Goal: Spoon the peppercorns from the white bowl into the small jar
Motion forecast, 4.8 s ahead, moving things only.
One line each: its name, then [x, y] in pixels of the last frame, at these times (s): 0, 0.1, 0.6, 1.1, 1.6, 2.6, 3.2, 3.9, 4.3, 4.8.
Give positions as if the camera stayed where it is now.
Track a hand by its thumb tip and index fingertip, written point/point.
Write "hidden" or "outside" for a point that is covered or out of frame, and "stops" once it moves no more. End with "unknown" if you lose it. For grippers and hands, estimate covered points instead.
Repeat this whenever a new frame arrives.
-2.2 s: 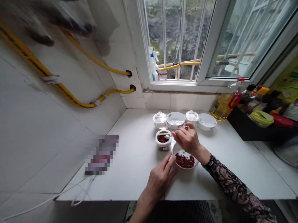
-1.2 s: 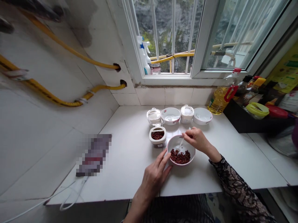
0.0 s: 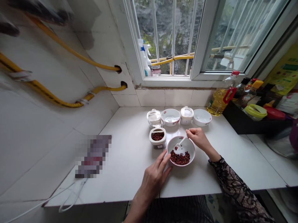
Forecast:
small white plastic spoon: [182, 141] [182, 141] [177, 131] [173, 129] [182, 145] [184, 142] [172, 126] [183, 139] [180, 143] [179, 142]
right hand: [186, 130]/[191, 139] [186, 130]/[191, 139] [182, 121]/[186, 131] [180, 122]/[183, 131] [181, 137]/[190, 144] [186, 131]/[193, 139] [178, 116]/[183, 127] [185, 130]/[193, 139] [180, 135]/[188, 144] [180, 134]/[187, 143]

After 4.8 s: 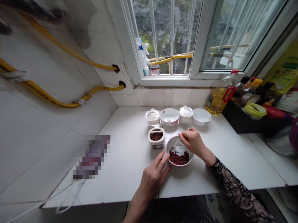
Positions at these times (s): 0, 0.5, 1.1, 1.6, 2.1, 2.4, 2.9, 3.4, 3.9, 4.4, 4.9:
small white plastic spoon: [177, 141] [178, 143] [178, 145] [178, 145] [179, 145] [180, 144] [177, 134] [164, 129] [179, 141] [180, 141] [176, 143]
right hand: [179, 134]/[185, 143] [180, 132]/[186, 142] [180, 134]/[189, 143] [178, 137]/[187, 144] [180, 134]/[186, 143] [181, 132]/[186, 142] [181, 123]/[185, 134] [166, 124]/[171, 132] [179, 134]/[187, 142] [183, 130]/[190, 139] [178, 134]/[186, 142]

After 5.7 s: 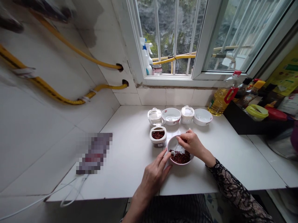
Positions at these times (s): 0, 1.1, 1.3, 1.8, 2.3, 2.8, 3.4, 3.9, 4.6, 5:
small white plastic spoon: [177, 145] [179, 138] [174, 126] [177, 130] [178, 144] [181, 141] [181, 137] [165, 128] [181, 144] [182, 142]
right hand: [177, 137]/[185, 145] [183, 126]/[187, 137] [182, 117]/[183, 128] [183, 121]/[188, 132] [178, 136]/[186, 145] [183, 129]/[189, 139] [183, 127]/[189, 137] [167, 123]/[172, 131] [180, 136]/[189, 144] [183, 132]/[193, 139]

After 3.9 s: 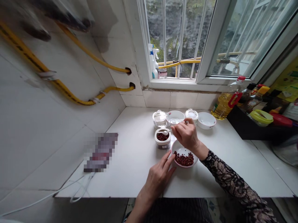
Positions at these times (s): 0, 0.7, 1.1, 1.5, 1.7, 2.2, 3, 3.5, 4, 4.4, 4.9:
small white plastic spoon: [170, 130] [185, 146] [186, 145] [181, 146] [183, 145] [184, 143] [169, 131] [184, 140] [182, 146] stops
right hand: [172, 126]/[176, 134] [183, 139]/[192, 146] [187, 134]/[196, 142] [182, 138]/[189, 147] [184, 136]/[193, 145] [187, 132]/[192, 142] [171, 127]/[175, 134] [185, 134]/[190, 142] [184, 136]/[193, 144] [183, 138]/[191, 146] [185, 136]/[191, 145]

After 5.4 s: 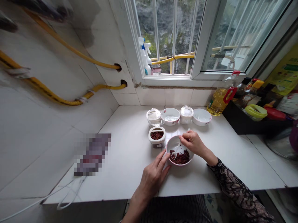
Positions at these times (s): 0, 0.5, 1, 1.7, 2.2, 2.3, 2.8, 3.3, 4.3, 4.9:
small white plastic spoon: [177, 146] [178, 144] [179, 143] [179, 139] [164, 129] [166, 129] [162, 132] [161, 131] [181, 144] [181, 144]
right hand: [179, 136]/[188, 144] [181, 134]/[189, 142] [181, 133]/[190, 142] [183, 127]/[187, 138] [166, 125]/[171, 131] [168, 124]/[172, 131] [159, 129]/[165, 133] [159, 129]/[165, 133] [182, 135]/[191, 144] [182, 134]/[191, 144]

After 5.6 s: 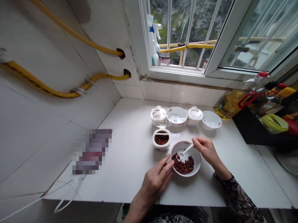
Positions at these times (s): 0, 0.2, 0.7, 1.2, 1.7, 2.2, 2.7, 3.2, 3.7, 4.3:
small white plastic spoon: [187, 150] [186, 147] [169, 136] [185, 147] [184, 150] [186, 148] [185, 152] [186, 150] [187, 145] [173, 137]
right hand: [191, 139]/[196, 150] [191, 136]/[197, 148] [173, 134]/[175, 140] [188, 141]/[192, 149] [189, 140]/[192, 150] [190, 140]/[195, 150] [188, 141]/[195, 152] [191, 139]/[197, 149] [191, 135]/[196, 146] [178, 134]/[179, 142]

